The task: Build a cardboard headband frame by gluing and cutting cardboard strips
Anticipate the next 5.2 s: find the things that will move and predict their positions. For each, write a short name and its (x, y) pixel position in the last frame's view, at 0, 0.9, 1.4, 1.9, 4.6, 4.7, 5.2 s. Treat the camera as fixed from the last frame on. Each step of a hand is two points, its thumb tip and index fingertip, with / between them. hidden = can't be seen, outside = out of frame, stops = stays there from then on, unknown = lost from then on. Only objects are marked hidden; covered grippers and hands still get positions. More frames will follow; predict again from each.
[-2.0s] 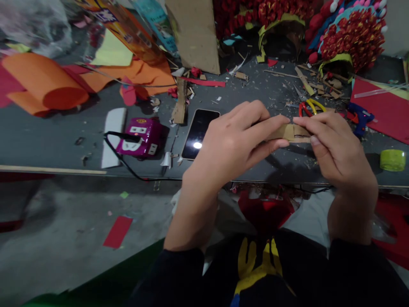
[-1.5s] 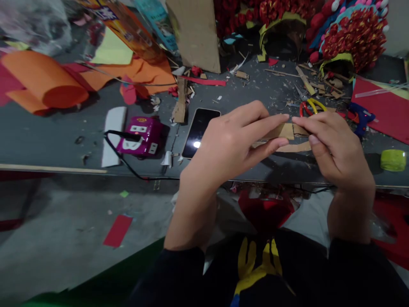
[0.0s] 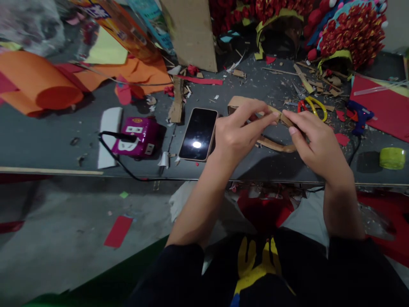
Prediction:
brown cardboard strip ring: (272, 122) (263, 120) (263, 121) (263, 121) (256, 118) stops
blue hot glue gun: (360, 113) (360, 113) (360, 113) (360, 113) hidden (350, 97) (346, 100)
left hand: (267, 120)/(281, 116) (291, 153)/(281, 108) (290, 146)/(285, 109) (286, 141)/(284, 108) (290, 149)/(269, 100) stops
right hand: (291, 129)/(274, 115) (279, 131)/(272, 115) (275, 133)/(268, 118) (275, 133)/(271, 122) unknown

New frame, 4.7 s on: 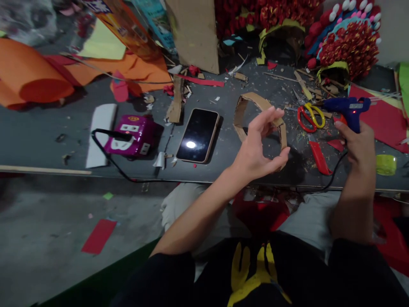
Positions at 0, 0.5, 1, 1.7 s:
blue hot glue gun: (349, 107) (346, 110) (342, 117) (340, 118)
right hand: (334, 122)/(345, 128) (326, 131)/(341, 129) (317, 138)/(332, 134) (322, 138)/(330, 134)

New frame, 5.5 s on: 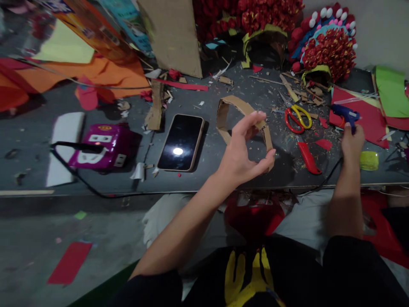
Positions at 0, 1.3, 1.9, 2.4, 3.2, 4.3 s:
brown cardboard strip ring: (245, 126) (244, 126) (244, 126) (252, 132) (261, 140) (261, 139)
left hand: (275, 155)/(256, 114) (274, 155)/(256, 116) (277, 156)/(258, 115) (263, 153)/(258, 118) (244, 131)/(254, 131) (251, 135)/(256, 135)

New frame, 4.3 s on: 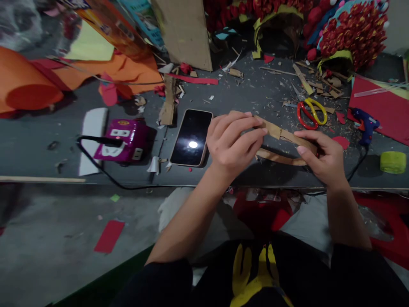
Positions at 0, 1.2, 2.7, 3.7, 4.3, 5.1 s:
right hand: (295, 148)/(291, 136) (297, 146)/(292, 135) (295, 144)/(289, 135) (296, 142)/(289, 134) (296, 140)/(290, 134) (294, 137)/(288, 130)

